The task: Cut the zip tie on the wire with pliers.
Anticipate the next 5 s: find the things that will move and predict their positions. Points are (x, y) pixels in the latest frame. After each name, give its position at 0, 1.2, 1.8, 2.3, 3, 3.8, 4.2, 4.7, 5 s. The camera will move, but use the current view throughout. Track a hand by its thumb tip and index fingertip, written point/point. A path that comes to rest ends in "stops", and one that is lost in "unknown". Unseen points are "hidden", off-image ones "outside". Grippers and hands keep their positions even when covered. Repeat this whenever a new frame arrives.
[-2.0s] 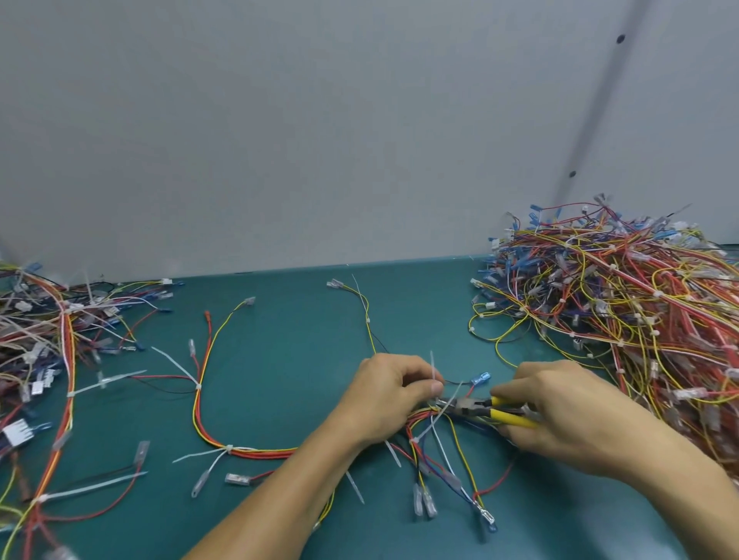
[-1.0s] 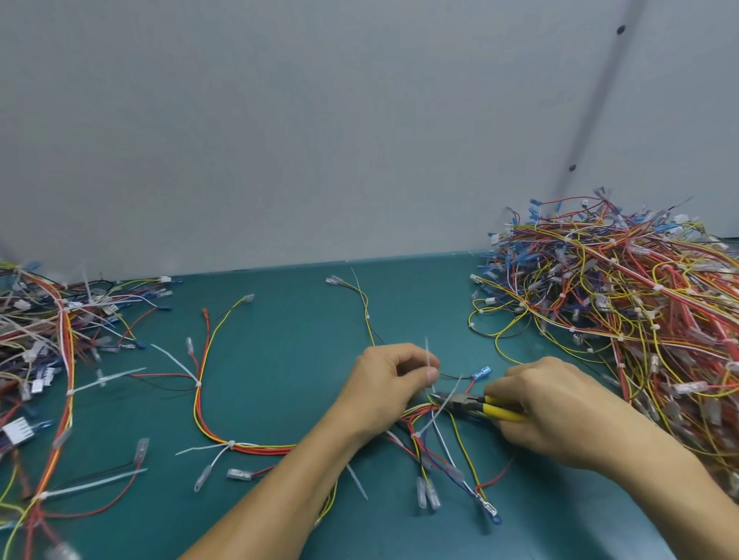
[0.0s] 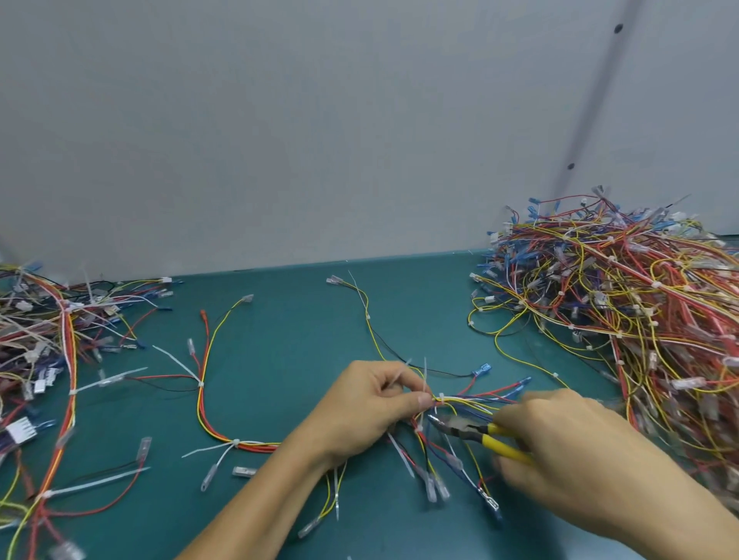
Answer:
yellow-handled cutting pliers: (482, 434) (469, 444) (469, 449) (466, 438) (441, 393) (433, 416) stops
red and yellow wire harness: (275, 447) (272, 447) (271, 447) (269, 447) (351, 432) (359, 429) stops
bunch of white zip tie tails: (418, 376) (411, 376) (411, 377) (404, 363) (364, 409) (365, 381) stops
left hand: (429, 396)/(426, 401) (428, 397)/(421, 401) (429, 399)/(422, 404) (424, 385)/(416, 393) (380, 441)/(376, 414) (378, 394)/(370, 413) stops
right hand: (480, 439)/(508, 433) (462, 449)/(505, 458) (461, 446)/(486, 438) (470, 445)/(500, 448) (447, 392)/(448, 371) (469, 452)/(464, 431) (468, 438)/(461, 422) (462, 433)/(457, 418) (464, 446)/(464, 432)

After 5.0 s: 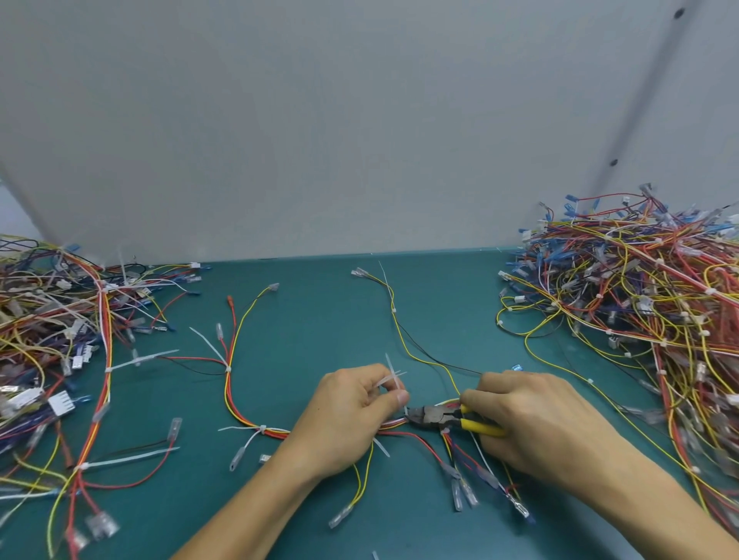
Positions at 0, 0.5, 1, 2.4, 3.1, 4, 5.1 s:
yellow-handled cutting pliers: (458, 418) (462, 397) (460, 363) (407, 428) (407, 429) (352, 426) (345, 433)
red and yellow wire harness: (386, 425) (360, 431) (360, 431) (343, 435) (341, 434) (318, 431) (356, 438)
bunch of white zip tie tails: (391, 376) (324, 327) (362, 395) (340, 378) (342, 337) (251, 377) (289, 384)
left hand: (403, 389)/(395, 404) (336, 349)/(335, 359) (379, 448)/(366, 416) (358, 395)/(346, 414) (343, 344)/(332, 376) (270, 428)/(268, 404) (300, 410)/(283, 421)
right hand: (492, 448)/(493, 434) (455, 415)/(464, 403) (452, 376)/(466, 370) (421, 453)/(437, 436) (413, 454)/(433, 439) (363, 450)/(373, 417) (362, 449)/(380, 430)

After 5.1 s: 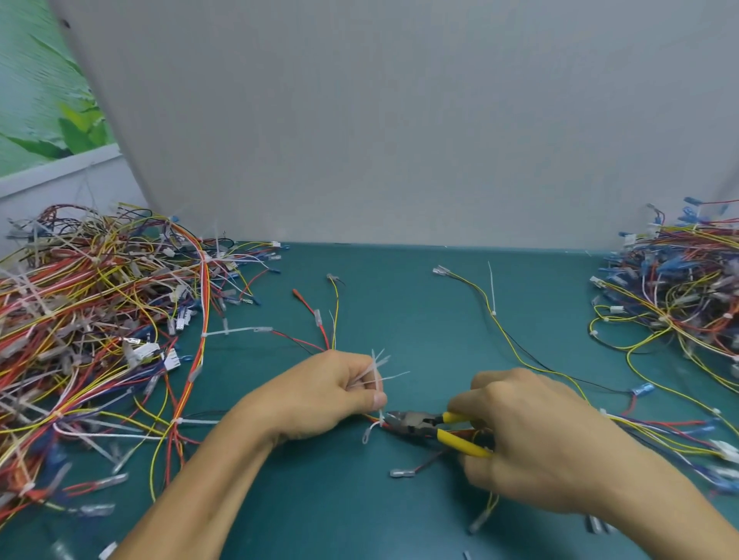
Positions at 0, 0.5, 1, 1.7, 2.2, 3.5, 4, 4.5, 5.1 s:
yellow-handled cutting pliers: (438, 427) (430, 427) (431, 428) (438, 401) (379, 375) (357, 377) (357, 377) (440, 357) (515, 307)
red and yellow wire harness: (445, 433) (446, 435) (449, 434) (442, 432) (375, 418) (352, 404) (355, 406) (464, 429) (470, 431)
bunch of white zip tie tails: (376, 369) (376, 370) (378, 369) (266, 255) (331, 322) (332, 318) (333, 316) (315, 265) (420, 282)
left hand: (386, 396)/(371, 405) (387, 394)/(371, 404) (388, 394)/(370, 401) (266, 277)/(286, 280) (344, 340)/(334, 346) (344, 336)/(323, 348) (344, 337)/(324, 347) (318, 280)/(330, 302) (445, 311)/(451, 304)
right hand: (457, 446)/(475, 429) (452, 447)/(468, 429) (457, 440)/(467, 430) (446, 422)/(460, 405) (389, 395)/(414, 391) (367, 388)/(389, 388) (369, 385)/(389, 386) (451, 378)/(474, 369) (515, 323)/(531, 330)

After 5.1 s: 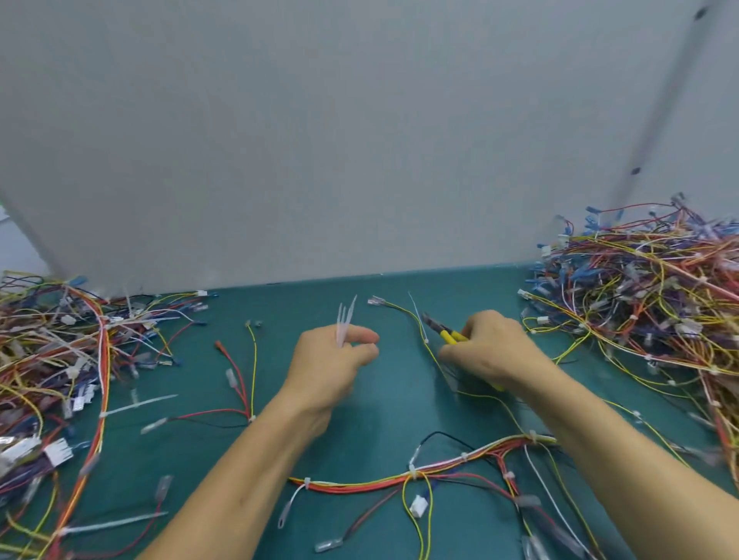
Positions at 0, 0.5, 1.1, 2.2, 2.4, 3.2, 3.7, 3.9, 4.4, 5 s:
yellow-handled cutting pliers: (445, 333) (396, 392) (444, 369) (444, 453) (444, 453) (445, 455) (457, 447) (424, 467) (534, 411) (520, 388)
red and yellow wire harness: (412, 473) (411, 476) (410, 478) (411, 476) (411, 476) (409, 482) (409, 482) (409, 482) (412, 474) (415, 455)
bunch of white zip tie tails: (344, 321) (363, 385) (385, 413) (383, 390) (384, 389) (385, 384) outside outside outside hidden
left hand: (373, 348)/(377, 340) (383, 419)/(378, 401) (401, 427)/(393, 440) (397, 411)/(384, 445) (395, 411)/(380, 445) (385, 398)/(371, 426) outside outside (278, 408)/(238, 438) (291, 430)/(274, 406)
right hand: (446, 349)/(463, 353) (401, 428)/(400, 413) (447, 398)/(453, 388) (463, 467)/(473, 451) (462, 465)/(471, 447) (462, 462)/(470, 451) (476, 463)/(459, 434) (443, 478)/(430, 443) (518, 411)/(534, 411) (523, 387)/(525, 390)

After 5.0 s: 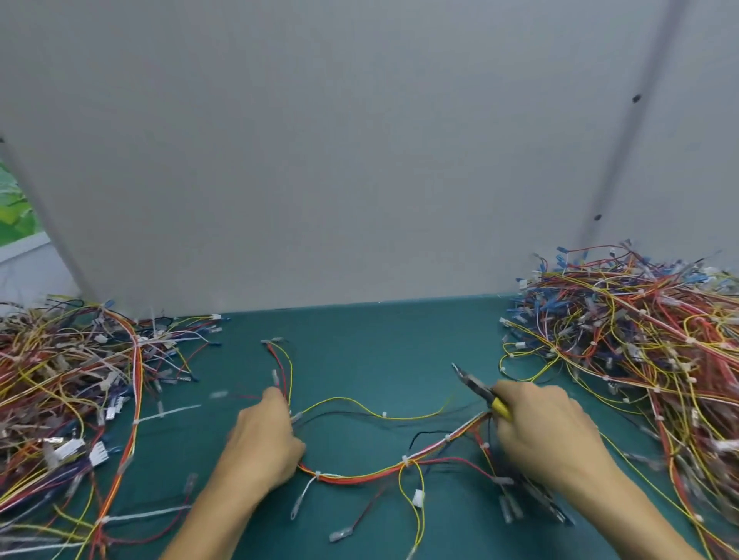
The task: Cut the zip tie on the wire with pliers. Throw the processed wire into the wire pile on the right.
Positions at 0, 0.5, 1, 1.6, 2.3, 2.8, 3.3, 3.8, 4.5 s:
yellow-handled cutting pliers: (493, 401) (491, 310) (491, 325) (493, 319) hidden hidden hidden hidden (585, 266)
red and yellow wire harness: (405, 462) (396, 416) (390, 416) (397, 416) hidden hidden hidden (646, 364) (639, 359)
left hand: (298, 438)/(284, 416) (307, 355)/(297, 316) (310, 348)/(304, 314) (319, 354)/(316, 316) unknown
right hand: (495, 400)/(497, 403) (446, 312)/(461, 301) (439, 322)/(453, 314) (447, 317)/(449, 302) unknown

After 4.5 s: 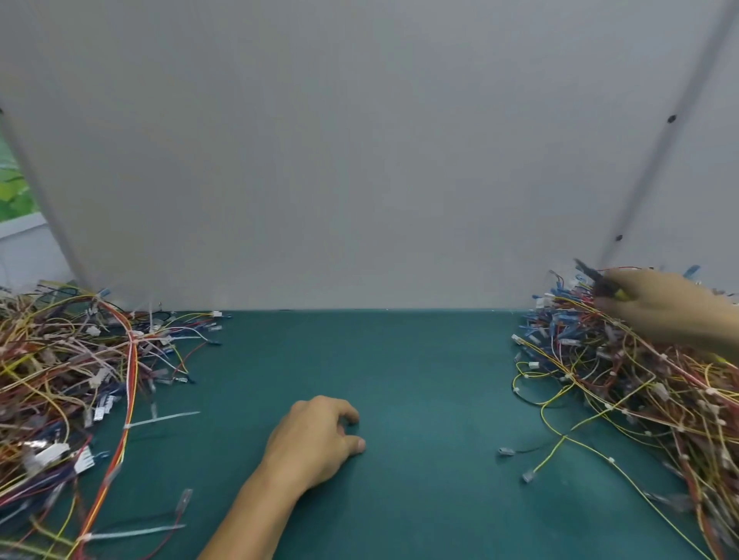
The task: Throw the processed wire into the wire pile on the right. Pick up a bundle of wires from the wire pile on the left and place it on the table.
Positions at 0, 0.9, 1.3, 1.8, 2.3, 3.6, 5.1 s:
yellow-handled cutting pliers: (614, 290) (418, 460) (413, 464) (411, 462) (433, 433) (428, 343) (556, 408)
red and yellow wire harness: (127, 426) (127, 426) (127, 426) (131, 373) (280, 366) (413, 479) (394, 453)
left hand: (366, 433)/(361, 410) (367, 438)/(358, 411) (321, 407)/(310, 384) (144, 393)/(133, 401) (294, 331)/(304, 328) (351, 509)/(389, 490) (290, 473)/(301, 468)
right hand: (591, 297)/(592, 299) (380, 476)/(424, 460) (377, 472)/(425, 466) (374, 472)/(422, 463) (402, 444)/(433, 452) (397, 355)/(416, 359) (511, 412)/(512, 415)

